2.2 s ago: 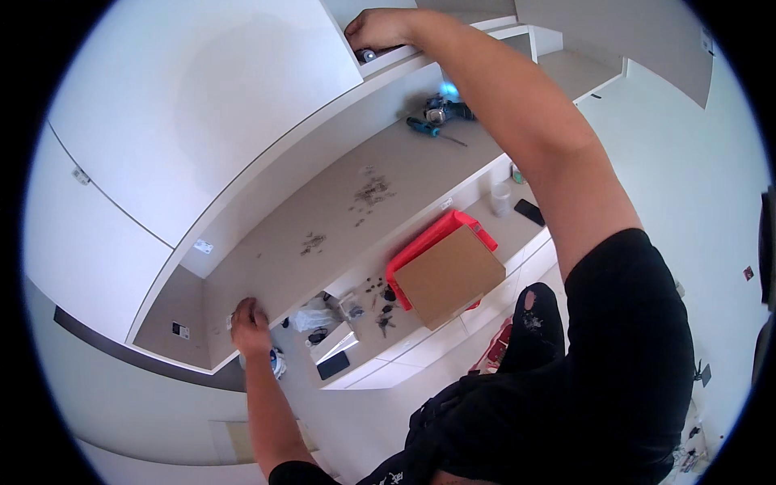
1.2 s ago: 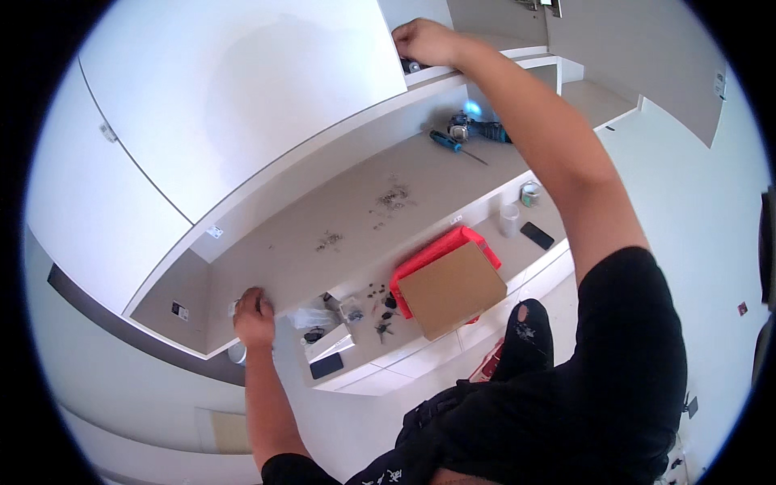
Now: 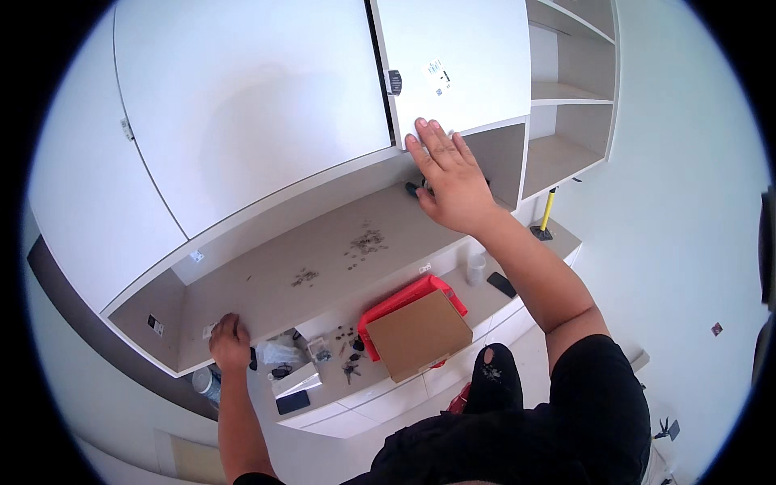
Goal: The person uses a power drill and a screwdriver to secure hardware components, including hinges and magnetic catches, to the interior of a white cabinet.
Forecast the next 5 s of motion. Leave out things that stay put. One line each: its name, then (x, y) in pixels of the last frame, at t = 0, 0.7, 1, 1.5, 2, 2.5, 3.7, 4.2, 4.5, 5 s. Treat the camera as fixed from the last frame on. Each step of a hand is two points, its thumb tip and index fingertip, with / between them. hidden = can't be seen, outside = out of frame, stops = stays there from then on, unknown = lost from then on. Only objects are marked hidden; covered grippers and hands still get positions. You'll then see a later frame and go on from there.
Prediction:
white cabinet door with front sticker and dark edge tab: (458, 58) (473, 83) (462, 17) outside (462, 24) (453, 42) outside stops
right hand: (428, 190)/(410, 139) (398, 203)/(387, 152) (392, 195)/(384, 142) (406, 193)/(396, 141) (413, 196)/(400, 169) (403, 191)/(402, 149) (406, 121)/(422, 126) (410, 118)/(424, 123) (404, 117)/(420, 121) (442, 180)/(452, 175)

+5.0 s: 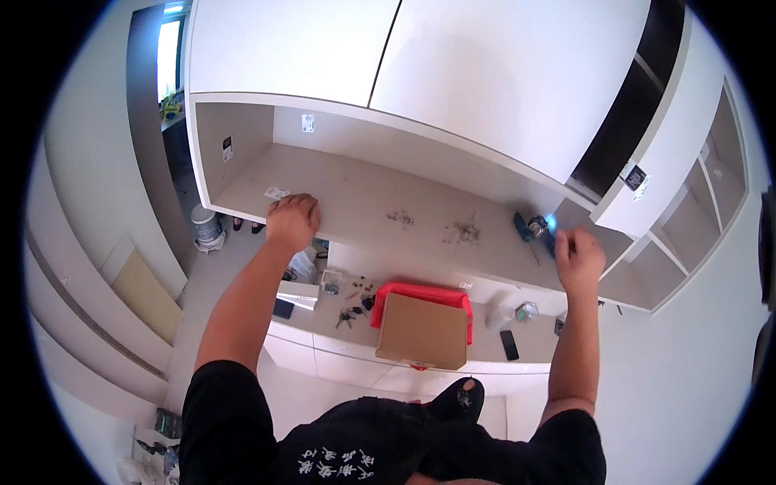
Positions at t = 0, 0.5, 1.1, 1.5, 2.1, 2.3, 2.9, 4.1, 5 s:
white cabinet door with front sticker and dark edge tab: (669, 127) (646, 141) (617, 150) (619, 155) (615, 198) stops
left hand: (314, 212)/(314, 202) (317, 214)/(318, 206) (315, 216)/(314, 214) (314, 217)/(314, 215) (299, 213)/(301, 207) (297, 210)/(299, 205) (288, 205)/(291, 199) stops
right hand: (566, 233)/(574, 235) (564, 224)/(596, 199) (554, 209)/(583, 180) (538, 221)/(564, 185) (469, 336)/(476, 318) (435, 388)/(439, 377) (416, 406)/(419, 400) (412, 406)/(413, 400) (407, 403)/(409, 397)

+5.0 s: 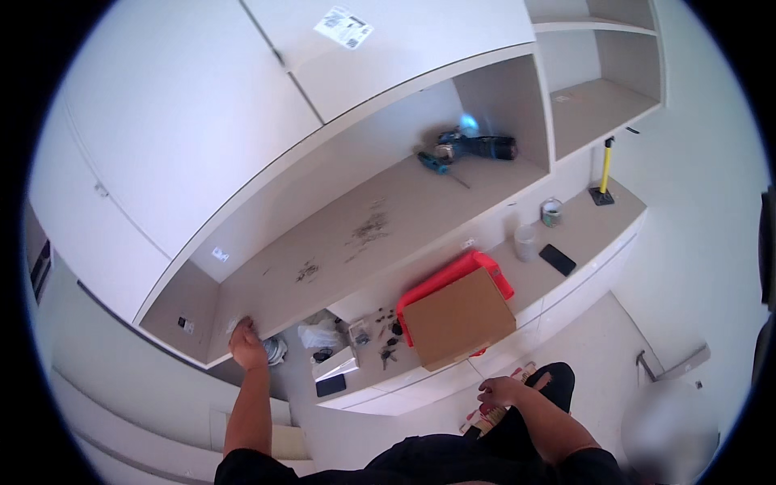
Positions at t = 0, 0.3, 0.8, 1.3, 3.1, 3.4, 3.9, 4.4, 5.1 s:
teal-handled screwdriver: (439, 167) (439, 167) (439, 167) (439, 167) (439, 167) (439, 167) (439, 167) (431, 165) (482, 186)
left hand: (243, 329)/(246, 323) (241, 331)/(243, 323) (241, 331)/(244, 325) (241, 332)/(243, 325) (258, 330)/(256, 324) (221, 292)/(222, 288) (249, 307)/(249, 300) (263, 320)/(260, 319) (199, 286)/(200, 283)

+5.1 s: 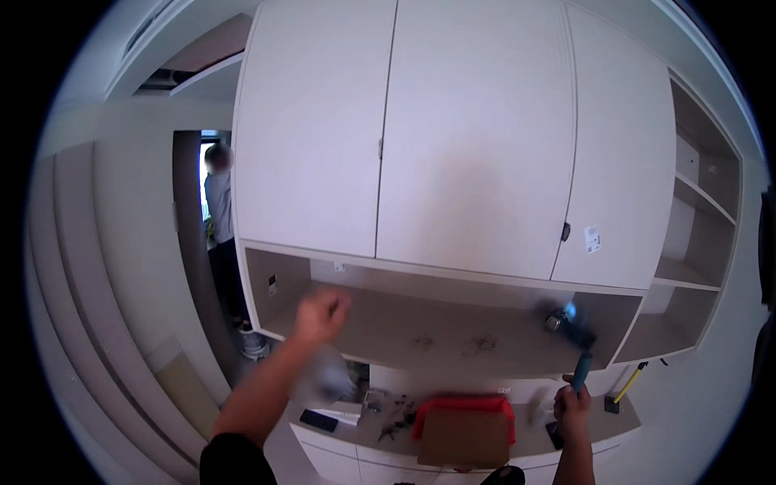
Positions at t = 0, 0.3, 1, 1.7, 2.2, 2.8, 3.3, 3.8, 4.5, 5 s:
teal-handled screwdriver: (580, 376) (572, 403) (476, 397) (312, 193) (310, 193) (308, 192) (317, 190) (449, 451) (441, 483) outside
white cabinet door with white edge tab: (313, 127) (315, 140) (299, 139) (204, 163) (203, 167) (203, 167) (208, 167) (295, 163) (315, 188) (302, 126)
left hand: (348, 303)/(347, 299) (386, 167)/(364, 176) (344, 149)/(335, 161) (190, 227)/(179, 199) (190, 229)/(178, 199) (191, 229)/(179, 199) (190, 221)/(184, 198) (320, 290)/(313, 247) (352, 280)/(341, 238) (354, 354)/(348, 335)
right hand: (568, 388)/(569, 377) (559, 409)/(563, 395) (470, 407)/(474, 381) (323, 194)/(332, 184) (321, 193)/(329, 185) (320, 194)/(326, 185) (333, 189)/(337, 191) (464, 455)/(468, 444) outside/(457, 477) outside

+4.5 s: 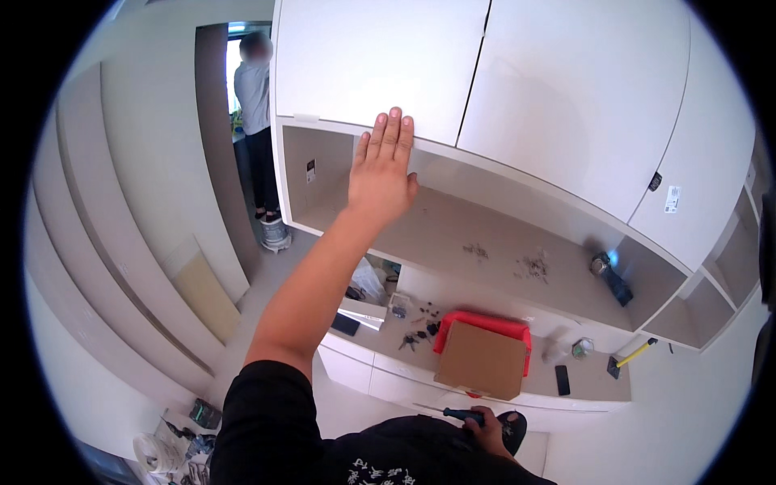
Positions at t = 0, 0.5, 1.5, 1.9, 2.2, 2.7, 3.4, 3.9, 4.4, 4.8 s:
teal-handled screwdriver: (456, 413) (472, 446) (438, 419) (436, 412) (448, 411) (461, 386) (444, 378) (434, 373) (672, 218) (670, 195)
white cabinet door with front sticker and dark edge tab: (703, 152) (703, 152) (703, 152) (703, 152) (703, 152) (703, 152) (722, 155) (735, 238) (746, 285) (745, 283)
white cabinet door with white edge tab: (376, 63) outside stops
left hand: (410, 175)/(405, 122) (394, 261)/(390, 238) (365, 259)/(374, 234) (359, 258)/(367, 231) (367, 267)/(375, 237) (455, 404)/(459, 380) (411, 399)/(403, 395) (441, 384)/(441, 372) (664, 224)/(661, 202) (663, 193)/(659, 180)
right hand: (466, 420)/(473, 409) (468, 448)/(475, 438) (437, 420)/(445, 412) (440, 412)/(444, 407) (453, 414)/(457, 409) (474, 388)/(479, 373) (634, 173)/(640, 185) (732, 284)/(730, 286) (729, 385)/(743, 367) (727, 388)/(738, 368)

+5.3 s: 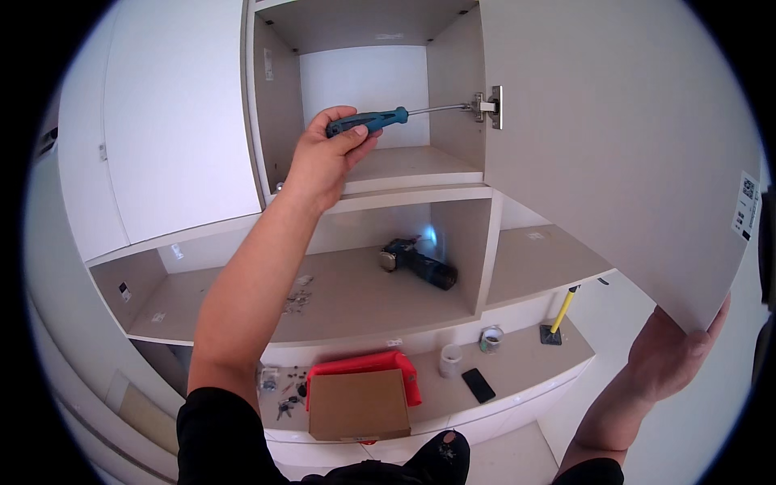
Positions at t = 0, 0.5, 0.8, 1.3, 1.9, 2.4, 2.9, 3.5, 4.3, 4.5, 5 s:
teal-handled screwdriver: (383, 119) (384, 118) (387, 118) (388, 118) (320, 413) (303, 472) (329, 470) (351, 478) hidden hidden hidden
white cabinet door with front sticker and dark edge tab: (624, 133) (617, 137) (619, 143) (626, 143) (358, 75) (368, 99) (374, 101) (374, 127) stops
left hand: (360, 126)/(354, 113) (353, 109)/(359, 121) (353, 107)/(358, 123) (359, 115)/(362, 114) (311, 417)/(309, 403) (293, 475)/(289, 471) (321, 473)/(315, 466) (355, 479)/(351, 474) outside stops
right hand: (702, 342)/(719, 273) (702, 345)/(718, 274) (699, 352)/(716, 277) (692, 359)/(714, 280) (365, 306)/(321, 246) (341, 246)/(305, 196) (360, 246)/(329, 196) (404, 333)/(391, 307) (402, 464)/(400, 456) (405, 460)/(403, 453) (408, 460)/(406, 453)

